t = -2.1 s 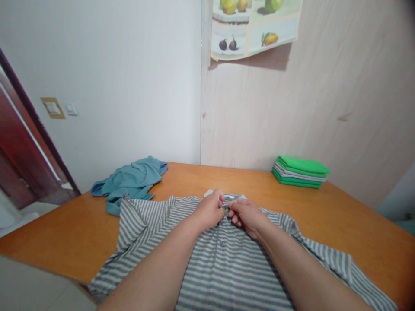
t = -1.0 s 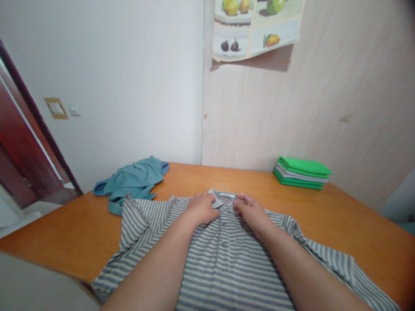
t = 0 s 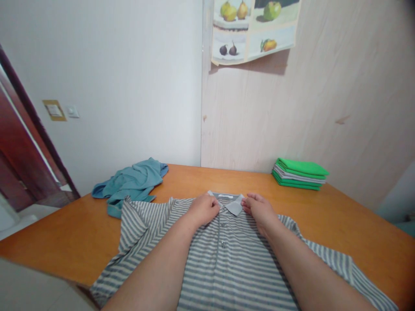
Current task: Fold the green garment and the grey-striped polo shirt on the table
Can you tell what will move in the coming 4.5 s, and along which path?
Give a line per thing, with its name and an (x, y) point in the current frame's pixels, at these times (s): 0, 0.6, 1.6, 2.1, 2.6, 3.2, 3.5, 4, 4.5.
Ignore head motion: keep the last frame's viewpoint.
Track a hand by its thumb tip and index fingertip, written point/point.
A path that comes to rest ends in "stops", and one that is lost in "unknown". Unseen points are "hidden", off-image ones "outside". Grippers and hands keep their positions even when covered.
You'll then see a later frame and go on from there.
grey-striped polo shirt: (224, 276) (224, 278) (223, 278) (222, 275) (223, 273) (224, 274) (225, 275) (224, 274) (224, 257)
right hand: (244, 200)/(245, 195) (259, 197)/(261, 196) (253, 196)/(253, 196) (243, 201)/(243, 203) (247, 201)/(246, 203) (240, 208)/(239, 205) (255, 199)/(253, 198) (240, 207)/(240, 205) (237, 203)/(240, 195)

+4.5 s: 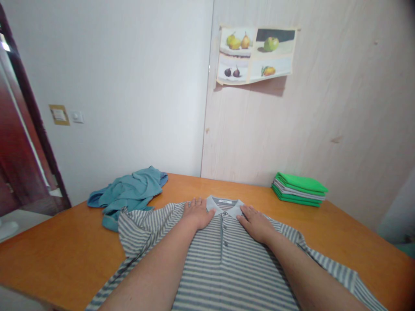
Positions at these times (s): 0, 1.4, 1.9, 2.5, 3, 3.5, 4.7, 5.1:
grey-striped polo shirt: (224, 278) (226, 236) (225, 237) (224, 242) (223, 247) (225, 247) (227, 242) (227, 243)
left hand: (215, 210)/(206, 200) (219, 188)/(213, 183) (207, 192)/(205, 192) (216, 207)/(208, 200) (215, 211)/(207, 202) stops
right hand: (239, 217)/(241, 208) (235, 194)/(237, 189) (242, 199)/(244, 202) (238, 211)/(242, 204) (240, 213)/(245, 206) (262, 222)/(265, 215) (299, 217)/(298, 218) (290, 212)/(290, 212)

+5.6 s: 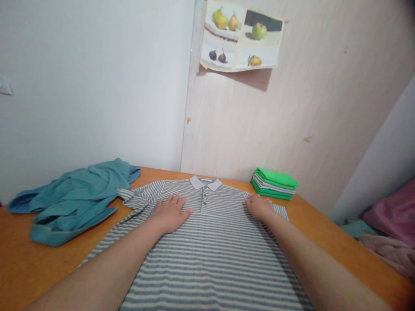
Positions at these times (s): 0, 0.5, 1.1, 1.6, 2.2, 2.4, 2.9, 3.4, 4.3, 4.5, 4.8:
grey-striped polo shirt: (204, 241) (203, 240) (204, 238) (204, 238) (204, 242) (202, 244) (202, 249) (199, 252) (196, 267) (194, 268) (192, 269)
right hand: (246, 199)/(248, 200) (235, 191)/(241, 191) (221, 189)/(226, 186) (210, 188)/(217, 183) (219, 201)/(226, 195) (217, 211)/(224, 203) (240, 237)/(246, 222) (241, 237)/(244, 222) (240, 235)/(244, 221) (241, 238)/(241, 225) (241, 238)/(241, 225)

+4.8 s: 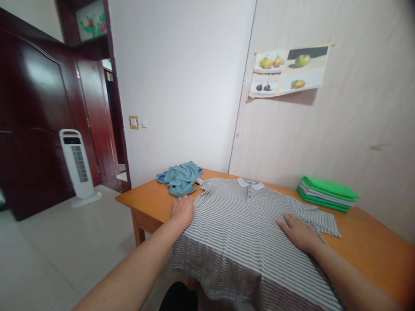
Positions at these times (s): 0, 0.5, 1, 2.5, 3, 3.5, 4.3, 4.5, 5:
left hand: (193, 204)/(191, 204) (191, 205)/(189, 205) (190, 204)/(189, 205) (197, 184)/(195, 182) (202, 179)/(200, 184) (198, 173)/(194, 170) (209, 185)/(205, 181) (204, 189)/(205, 184) (204, 185)/(207, 182)
right hand: (280, 225)/(281, 218) (281, 223)/(282, 216) (279, 222)/(284, 215) (262, 206)/(265, 201) (260, 209)/(262, 204) stops

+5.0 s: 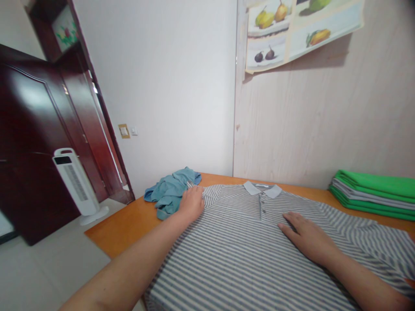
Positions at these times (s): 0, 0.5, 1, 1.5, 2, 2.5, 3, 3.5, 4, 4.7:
grey-striped polo shirt: (255, 253) (257, 250) (259, 248) (258, 243) (259, 244) (259, 243) (260, 243) (260, 243) (263, 244) (263, 245)
left hand: (200, 200)/(204, 194) (222, 202)/(218, 203) (235, 196)/(228, 196) (239, 189)/(234, 189) (244, 190)/(242, 188) (250, 186)/(248, 185) (264, 190)/(256, 186) (268, 192)/(258, 185) unknown
right hand: (281, 227)/(284, 216) (281, 226)/(283, 216) (281, 226)/(283, 216) (281, 226)/(283, 216) (281, 226)/(283, 216) (280, 226)/(283, 216) (280, 224)/(282, 215) (279, 224)/(282, 215) (280, 224)/(283, 214) (304, 206)/(310, 203)

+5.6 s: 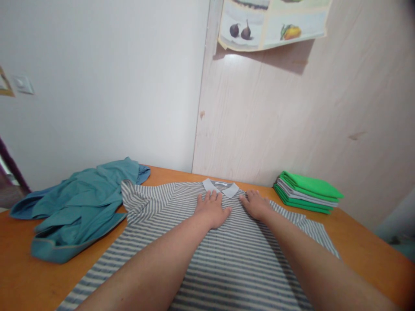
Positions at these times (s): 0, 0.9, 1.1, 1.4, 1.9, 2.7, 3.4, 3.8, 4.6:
grey-striped polo shirt: (215, 252) (215, 254) (216, 255) (216, 254) (215, 257) (217, 262) (214, 270) (212, 271) (207, 270)
right hand: (241, 197)/(247, 194) (233, 192)/(237, 188) (242, 194)/(246, 192) (247, 201)/(253, 196) (245, 207)/(252, 200) (231, 236)/(237, 217) unknown

